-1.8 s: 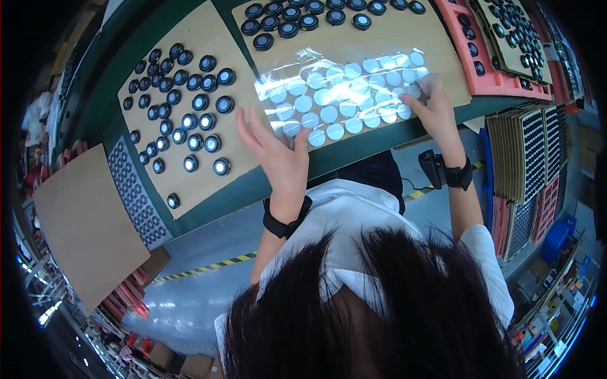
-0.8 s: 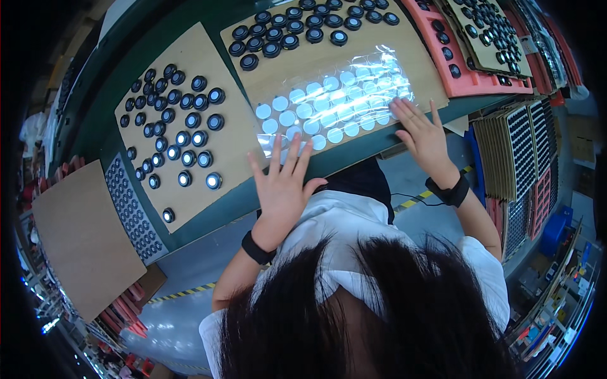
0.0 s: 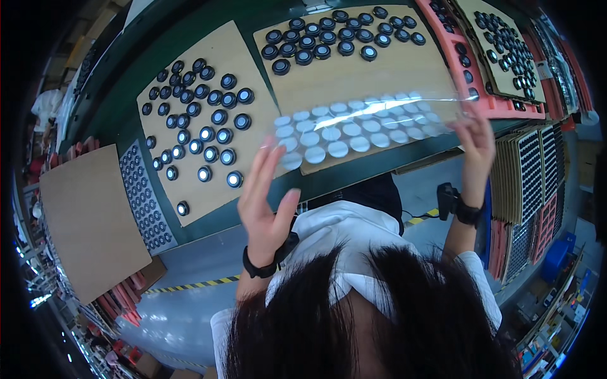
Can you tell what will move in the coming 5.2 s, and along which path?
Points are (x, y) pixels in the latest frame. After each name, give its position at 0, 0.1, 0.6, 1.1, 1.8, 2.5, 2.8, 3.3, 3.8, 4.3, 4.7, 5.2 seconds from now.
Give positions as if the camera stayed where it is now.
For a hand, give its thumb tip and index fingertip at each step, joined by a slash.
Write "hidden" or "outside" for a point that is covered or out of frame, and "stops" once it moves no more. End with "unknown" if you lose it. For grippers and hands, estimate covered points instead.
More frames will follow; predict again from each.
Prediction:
round black cap: (242, 121) (242, 121) (242, 121) (242, 121) (242, 121) (245, 121) (255, 116) (281, 135) (279, 137) (287, 135) (360, 49) (388, 47)
round black logo sticker: hidden hidden (337, 138) (337, 138) (320, 143) (336, 122) (342, 119) (291, 139) (282, 138) (288, 138) hidden hidden
round black logo sticker: hidden hidden (354, 133) hidden hidden (340, 69) (348, 56) hidden hidden hidden hidden hidden
left hand: (298, 187)/(281, 150) (277, 205)/(251, 157) (325, 164)/(298, 113) (328, 172)/(304, 113) (324, 173)/(302, 111) (259, 127)/(243, 107) (263, 122)/(256, 105) (294, 150)/(260, 122) (297, 151)/(263, 126) (296, 152)/(272, 122) (357, 58)/(370, 41) (421, 83)/(417, 46)
right hand: (452, 132)/(458, 107) (489, 130)/(500, 106) (426, 90)/(433, 72) (342, 135)/(342, 130) (328, 136)/(312, 108) (345, 121)/(346, 76) (348, 119)/(356, 63) (293, 119)/(309, 47) (287, 116)/(305, 45) (304, 132)/(330, 39) (413, 116)/(419, 96) (436, 126)/(436, 117)

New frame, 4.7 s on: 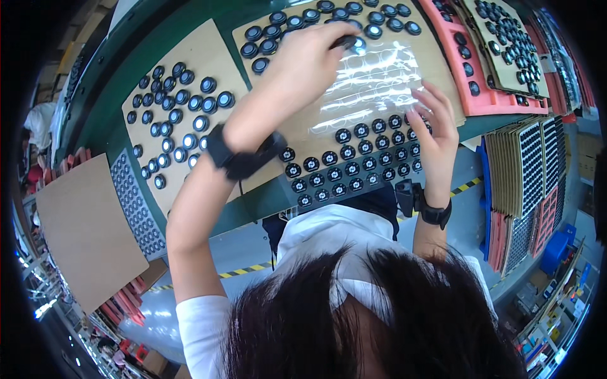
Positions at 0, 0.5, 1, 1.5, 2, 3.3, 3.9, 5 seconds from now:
round black cap: (345, 42) (378, 38) (402, 37) stops
round black cap: (209, 85) (209, 85) (209, 85) (205, 68) (299, 110) (319, 103) (346, 9) hidden
round black logo sticker: hidden hidden (420, 103) (382, 104) (318, 112) (319, 107) hidden hidden
left hand: (342, 52)/(356, 33) (416, 74)/(411, 35) (269, 67)/(264, 48) (215, 68)/(217, 59) (314, 127)/(283, 74) (326, 125)/(302, 79) (349, 7)/outside (340, 108)/(326, 77)
right hand: (406, 114)/(412, 92) (432, 124)/(432, 114) (426, 116)/(425, 104) (390, 105)/(394, 103) (332, 93)/(344, 102) (323, 108)/(343, 75) (415, 104)/(455, 72) (364, 123)/(365, 117)

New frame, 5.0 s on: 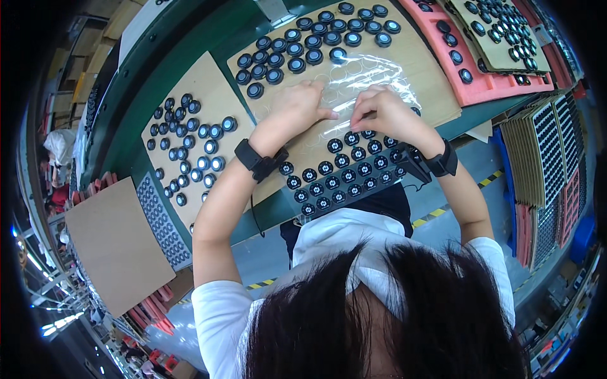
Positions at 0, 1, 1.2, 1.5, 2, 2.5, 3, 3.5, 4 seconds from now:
round black cap: (229, 124) (229, 124) (229, 124) (229, 124) (231, 123) (251, 109) (281, 138) (290, 133) (291, 122)
round black logo sticker: hidden (371, 130) (373, 130) (370, 128) (365, 125) (358, 120) (305, 124) (303, 126) (298, 119)
round black logo sticker: hidden hidden hidden (383, 80) (399, 58) (354, 43) hidden hidden hidden
left hand: (335, 118)/(319, 91) (341, 116)/(323, 92) (342, 116)/(324, 91) (341, 115)/(325, 92) (227, 123)/(220, 111) (250, 110)/(253, 91) (296, 154)/(282, 102) (289, 158)/(290, 102) (292, 144)/(266, 91)
right hand: (359, 130)/(359, 124) (379, 127)/(360, 95) (379, 125)/(360, 93) (394, 127)/(384, 78) (401, 122)/(406, 62) (363, 119)/(363, 46) (296, 108)/(321, 25) (299, 124)/(321, 43) (303, 134)/(322, 47)

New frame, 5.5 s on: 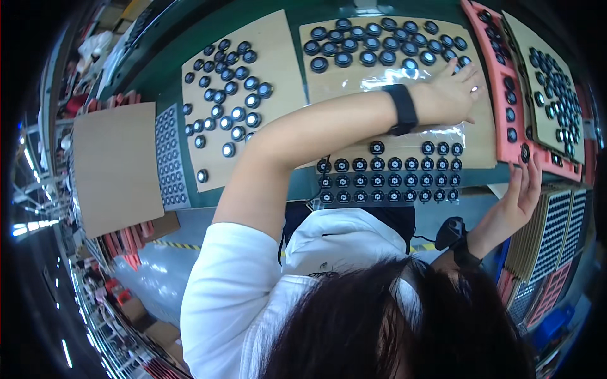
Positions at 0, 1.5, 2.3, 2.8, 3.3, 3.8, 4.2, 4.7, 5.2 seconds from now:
round black cap: hidden (368, 113) (373, 111) (365, 102) (407, 145) (440, 119) (457, 106) (469, 96) (469, 96)
round black logo sticker: (525, 153) (391, 119) (376, 118) (366, 106) hidden hidden hidden hidden hidden
round black logo sticker: hidden hidden hidden hidden hidden hidden hidden (438, 147) (461, 139)
left hand: (465, 120)/(475, 86) (370, 140)/(358, 84) (366, 130)/(334, 81) (379, 134)/(351, 80) (392, 151)/(420, 121) (458, 130)/(474, 114) (458, 134)/(457, 116) (411, 130)/(443, 119) (407, 129)/(439, 111)
right hand: (516, 167)/(527, 157) (392, 86)/(405, 95) (376, 113)/(390, 120) (378, 111)/(393, 107) (406, 142)/(487, 98) (503, 165)/(527, 159) (478, 150)/(480, 145) (442, 145)/(446, 141) (451, 162)/(455, 139)

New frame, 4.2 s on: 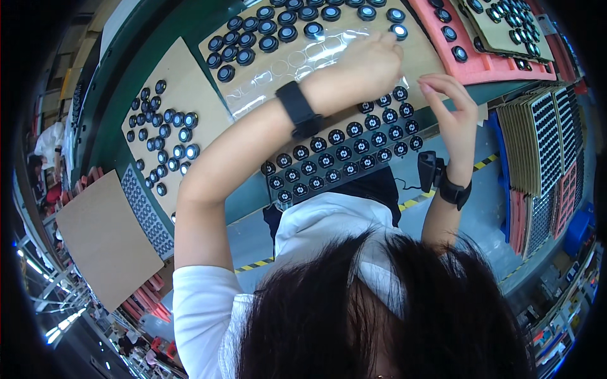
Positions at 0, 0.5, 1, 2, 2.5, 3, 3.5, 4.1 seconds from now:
round black cap: (380, 48) (397, 33) (397, 33) (397, 33) hidden hidden hidden hidden
round black cap: hidden hidden hidden (177, 152) (183, 152) (162, 135) (204, 169) (205, 160)
round black logo sticker: hidden (365, 105) (365, 105) (345, 115) (334, 120) (293, 112) (217, 155) (218, 152)
round black logo sticker: hidden (384, 99) (402, 82) (463, 27) (330, 40) (265, 28) hidden hidden
left hand: (400, 77)/(393, 59) (349, 93)/(379, 68) (345, 93)/(372, 62) (305, 102)/(313, 65) (187, 155)/(185, 144) (169, 148)/(162, 131) (212, 180)/(187, 150) (218, 178)/(190, 145)
right hand: (427, 86)/(427, 80) (387, 95)/(390, 90) (397, 111)/(392, 84) (431, 107)/(454, 41) (342, 126)/(341, 52) (294, 110)/(286, 39) (194, 162)/(198, 76) (202, 161)/(206, 93)

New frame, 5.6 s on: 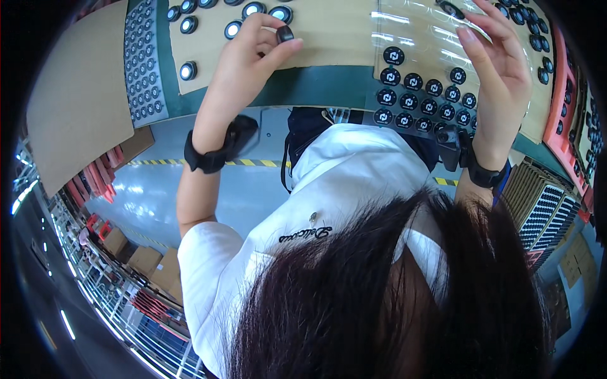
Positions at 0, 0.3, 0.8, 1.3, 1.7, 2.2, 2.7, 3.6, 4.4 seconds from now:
round black cap: (285, 36) (329, 40) (386, 38) (402, 26) (405, 23) (466, 6) hidden hidden hidden
round black cap: hidden (281, 65) (322, 61) (332, 54) (347, 51) hidden hidden hidden hidden
round black logo sticker: (451, 10) (440, 35) (413, 45) (404, 30) (406, 26) (468, 8) hidden hidden hidden
left hand: (297, 47)/(280, 33) (337, 64)/(333, 14) (384, 63)/(373, 7) (388, 44)/outside (404, 51)/outside (459, 13)/(482, 6) (523, 52)/(532, 52) (533, 99)/(542, 103) (477, 48)/(503, 44)
right hand: (461, 36)/(468, 21) (454, 35)/(466, 43) (430, 39)/(443, 51) (437, 16)/(429, 15) (420, 36)/(438, 8) (520, 92)/(552, 84) (528, 136)/(543, 133) (523, 132)/(525, 127) (518, 104)/(520, 98)

